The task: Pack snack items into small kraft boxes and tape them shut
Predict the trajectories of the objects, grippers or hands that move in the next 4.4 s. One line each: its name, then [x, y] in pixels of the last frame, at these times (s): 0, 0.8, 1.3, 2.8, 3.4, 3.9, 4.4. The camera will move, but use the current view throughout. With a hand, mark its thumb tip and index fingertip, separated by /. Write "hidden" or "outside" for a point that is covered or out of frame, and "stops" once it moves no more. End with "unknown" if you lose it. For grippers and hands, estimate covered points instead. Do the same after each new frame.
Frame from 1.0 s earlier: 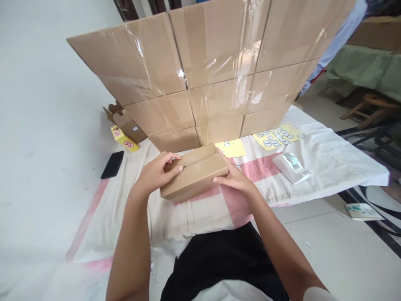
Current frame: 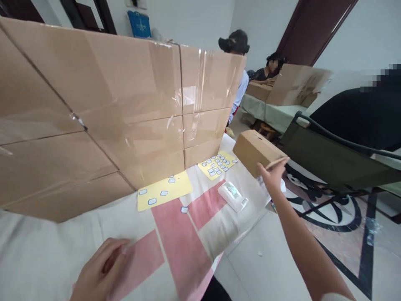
small kraft box with flaps: outside outside outside [79, 273] [117, 240] [124, 232] [148, 244]
yellow snack box: outside outside hidden outside [147, 281] outside [142, 284]
left hand: [128, 251]/[130, 244] outside unknown

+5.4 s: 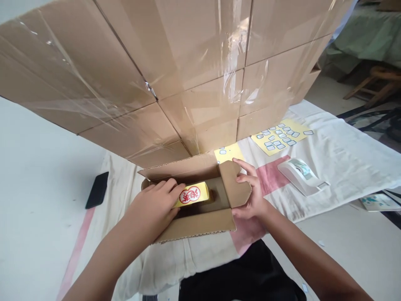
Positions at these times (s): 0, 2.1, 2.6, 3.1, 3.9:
small kraft box with flaps: [197, 199] [194, 187] [192, 187] [188, 187] [188, 184]
yellow snack box: [189, 195] [191, 189] [191, 190] [191, 188] [188, 184]
left hand: [174, 201]/[185, 188] [167, 228]/[181, 204] [167, 229]/[182, 206] [170, 225]/[183, 204] [161, 199]/[164, 181]
right hand: [225, 213]/[234, 180] [233, 205]/[227, 167] [229, 212]/[224, 167] [225, 208]/[218, 169] [222, 205]/[214, 179]

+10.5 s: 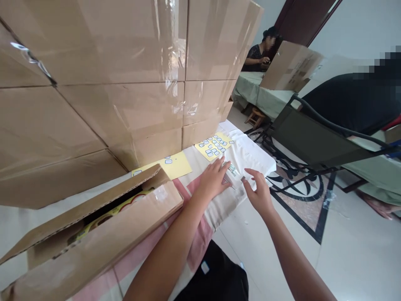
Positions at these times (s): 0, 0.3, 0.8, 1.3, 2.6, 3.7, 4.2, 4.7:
right hand: [245, 180]/[244, 172] [239, 165]/[238, 176] [231, 169]/[240, 175] [242, 173]/[245, 179] [243, 178]/[246, 182] [244, 180]/[249, 185] [243, 180]/[248, 185] [247, 184]/[250, 188]

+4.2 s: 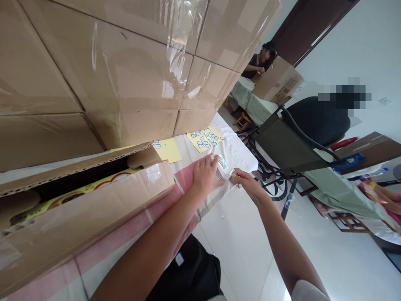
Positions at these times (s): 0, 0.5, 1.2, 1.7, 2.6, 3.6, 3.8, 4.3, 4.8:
small kraft box with flaps: [85, 209] [85, 209] [85, 209] [85, 209] [85, 209] [85, 209] [85, 209] [87, 214] [109, 198]
blue-edged white label: [179, 259] [179, 259] [175, 270] [178, 266] [214, 209] hidden hidden hidden hidden
piece of clear tape: [231, 173] [232, 180] hidden hidden hidden hidden hidden [112, 196] [101, 192]
left hand: [223, 179]/[218, 157] [223, 178]/[218, 157] [210, 183]/[215, 178] [209, 181]/[215, 178] [210, 182]/[213, 179] [214, 185]/[218, 183] [232, 201]/[229, 198] unknown
right hand: [232, 175]/[234, 180] [234, 179]/[236, 183] [183, 269]/[178, 254] [182, 270]/[179, 259] [211, 208]/[221, 205] [204, 125]/[207, 129] [193, 137]/[196, 138] [112, 207]/[122, 194] [99, 215]/[115, 130]

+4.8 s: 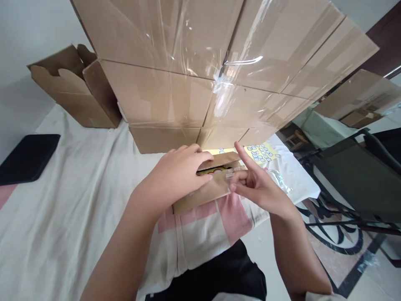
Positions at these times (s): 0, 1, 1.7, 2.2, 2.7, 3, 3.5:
small kraft box with flaps: [204, 182] [205, 188] [209, 191] [210, 187] [200, 190] [197, 191] [200, 188]
piece of clear tape: [229, 176] [214, 169] [218, 175] [220, 177] stops
left hand: [208, 172]/[214, 165] [210, 173]/[215, 154] [213, 165]/[207, 167] [216, 162]/[208, 166] [221, 170]/[208, 170] [216, 172]/[209, 167] [221, 169]/[210, 167]
right hand: [232, 187]/[235, 143] [216, 173]/[210, 146] [222, 175]/[217, 158] [253, 211]/[241, 204] [285, 157]/[284, 160] [279, 158]/[277, 157] [277, 157]/[277, 156]

